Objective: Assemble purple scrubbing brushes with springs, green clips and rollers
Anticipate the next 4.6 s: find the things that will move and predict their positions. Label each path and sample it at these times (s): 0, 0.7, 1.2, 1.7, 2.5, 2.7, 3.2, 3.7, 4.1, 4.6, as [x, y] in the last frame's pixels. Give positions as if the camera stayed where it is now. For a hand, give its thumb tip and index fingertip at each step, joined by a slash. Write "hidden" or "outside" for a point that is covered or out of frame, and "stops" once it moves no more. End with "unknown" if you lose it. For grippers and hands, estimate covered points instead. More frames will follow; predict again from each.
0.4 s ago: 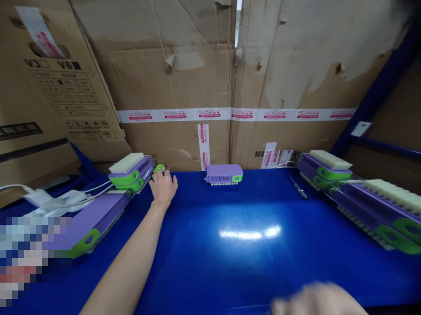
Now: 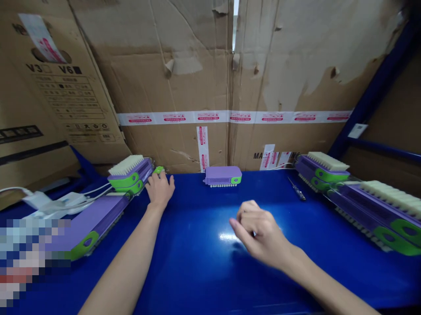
green plastic clip: [159, 170] [159, 170] [160, 174] [172, 172] [199, 167] [220, 180] [217, 187] [218, 193] stops
metal coil spring: [163, 186] [163, 186] [163, 186] [163, 186] [163, 186] [163, 186] [163, 186] [163, 186] [186, 181] [182, 184]
left hand: [171, 176]/[163, 173] [172, 178]/[164, 172] [169, 177]/[163, 174] [164, 177]/[165, 174] [198, 178]/[202, 174] [214, 189]/[219, 185] [205, 189]/[215, 182] [205, 186]/[204, 183] [186, 183]/[187, 181] [203, 184]/[210, 177]
right hand: [234, 221]/[249, 244] [252, 176]/[261, 191] [251, 178]/[260, 192] [250, 179]/[259, 193] [242, 184]/[245, 191] [234, 191]/[230, 181] [233, 197]/[228, 181] [233, 200]/[223, 187] [235, 197]/[224, 188] [233, 196]/[221, 189]

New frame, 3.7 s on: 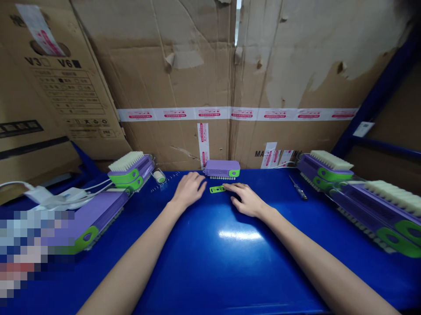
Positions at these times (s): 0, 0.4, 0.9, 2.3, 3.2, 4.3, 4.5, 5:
metal coil spring: [163, 183] [185, 178] [181, 181] [248, 177] [248, 179] [240, 192] stops
left hand: [204, 183]/[204, 180] [186, 181]/[187, 179] [203, 181]/[210, 175] [219, 196]/[217, 191] [228, 190]/[226, 191] [223, 191]/[223, 184] [223, 190]/[224, 186] [221, 189]/[221, 181]
right hand: [233, 198]/[223, 185] [235, 195]/[224, 186] [233, 194]/[221, 187] [235, 177]/[234, 178] [229, 186]/[230, 183] [222, 192]/[227, 189] stops

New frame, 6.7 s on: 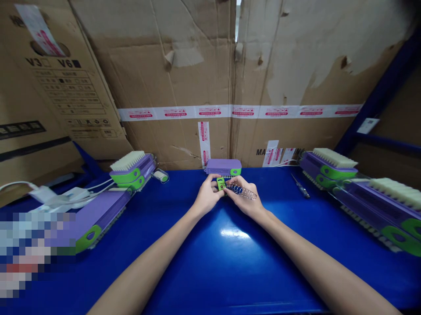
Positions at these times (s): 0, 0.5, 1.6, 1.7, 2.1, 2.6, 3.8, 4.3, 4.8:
green plastic clip: [221, 184] [224, 186] [222, 191] [222, 191] [224, 191] [223, 191] [225, 193] stops
left hand: [227, 192]/[222, 178] [225, 186]/[223, 176] [225, 192]/[224, 181] [224, 192]/[224, 181] [225, 193]/[226, 181] [225, 194]/[226, 180] [223, 192]/[229, 182] [225, 192]/[229, 181] [231, 195]/[235, 184]

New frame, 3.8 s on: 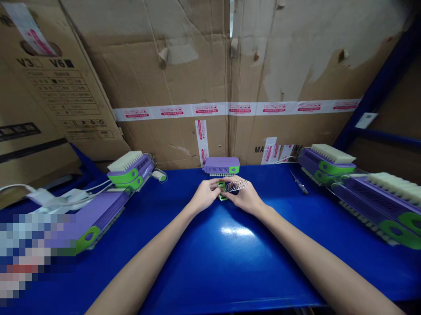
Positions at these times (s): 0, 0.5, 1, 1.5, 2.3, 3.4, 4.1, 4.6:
green plastic clip: [222, 191] [223, 191] [224, 193] [223, 194] [223, 194] [220, 185] [222, 182] [206, 170]
metal coil spring: [236, 186] [237, 191] [235, 190] [236, 195] [236, 197] [233, 184] [242, 176] [215, 165]
left hand: [221, 190]/[227, 180] [223, 190]/[227, 179] [229, 193]/[234, 181] [231, 196]/[233, 183] [228, 197]/[233, 186] [228, 199]/[225, 175] [228, 192]/[223, 175] [215, 175]/[204, 166]
right hand: [223, 192]/[220, 182] [224, 191]/[221, 186] [225, 190]/[222, 185] [225, 191]/[222, 186] [222, 193]/[221, 189] [224, 189]/[221, 182] [224, 183]/[226, 175] [229, 180]/[230, 168]

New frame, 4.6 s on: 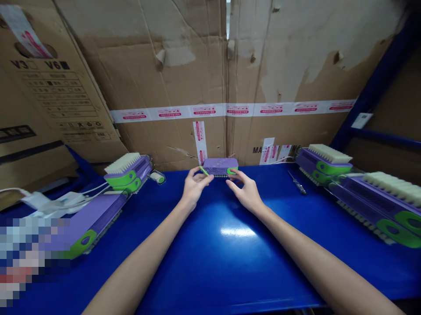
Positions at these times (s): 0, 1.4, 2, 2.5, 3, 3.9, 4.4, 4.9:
green plastic clip: [205, 171] [188, 175] [213, 193] [217, 188] [220, 182] [222, 185] [220, 180] [221, 177]
metal coil spring: [213, 166] [200, 172] [217, 187] [220, 182] hidden hidden hidden hidden
left hand: [213, 176]/[202, 168] [193, 173]/[190, 172] [220, 195]/[212, 193] [219, 188]/[215, 185] [218, 181]/[217, 177] [218, 186]/[224, 173] [218, 184]/[218, 172] [218, 181]/[216, 169]
right hand: [227, 181]/[229, 170] [236, 181]/[237, 163] [225, 190]/[230, 167] [227, 185]/[228, 167] [230, 181]/[230, 164] [232, 181]/[230, 163] [225, 184]/[219, 175] [226, 179]/[221, 167]

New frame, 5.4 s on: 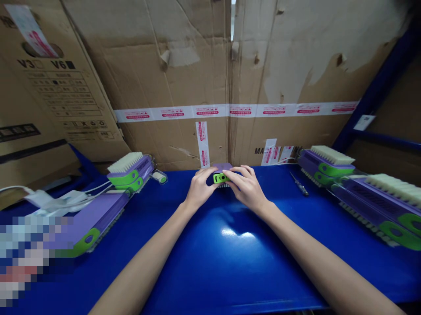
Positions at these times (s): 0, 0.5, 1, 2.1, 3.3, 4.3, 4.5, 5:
purple scrubbing brush: [222, 171] [223, 170] [222, 169] [227, 173] [226, 172] [234, 174] [234, 177] [233, 180]
small roller with clear cover: [159, 177] [159, 177] [159, 177] [159, 177] [159, 177] hidden hidden [184, 177]
left hand: [222, 182]/[219, 169] [221, 181]/[220, 170] [220, 181]/[220, 170] [226, 188]/[226, 176] [200, 181]/[208, 184] [177, 178]/[169, 174] [178, 178]/[172, 174] [187, 177]/[180, 173]
right hand: [229, 181]/[220, 172] [227, 183]/[219, 176] [226, 182]/[218, 172] [227, 182]/[228, 164] [231, 185]/[224, 171] [233, 183]/[232, 169] [229, 185]/[231, 171] [236, 188]/[237, 168]

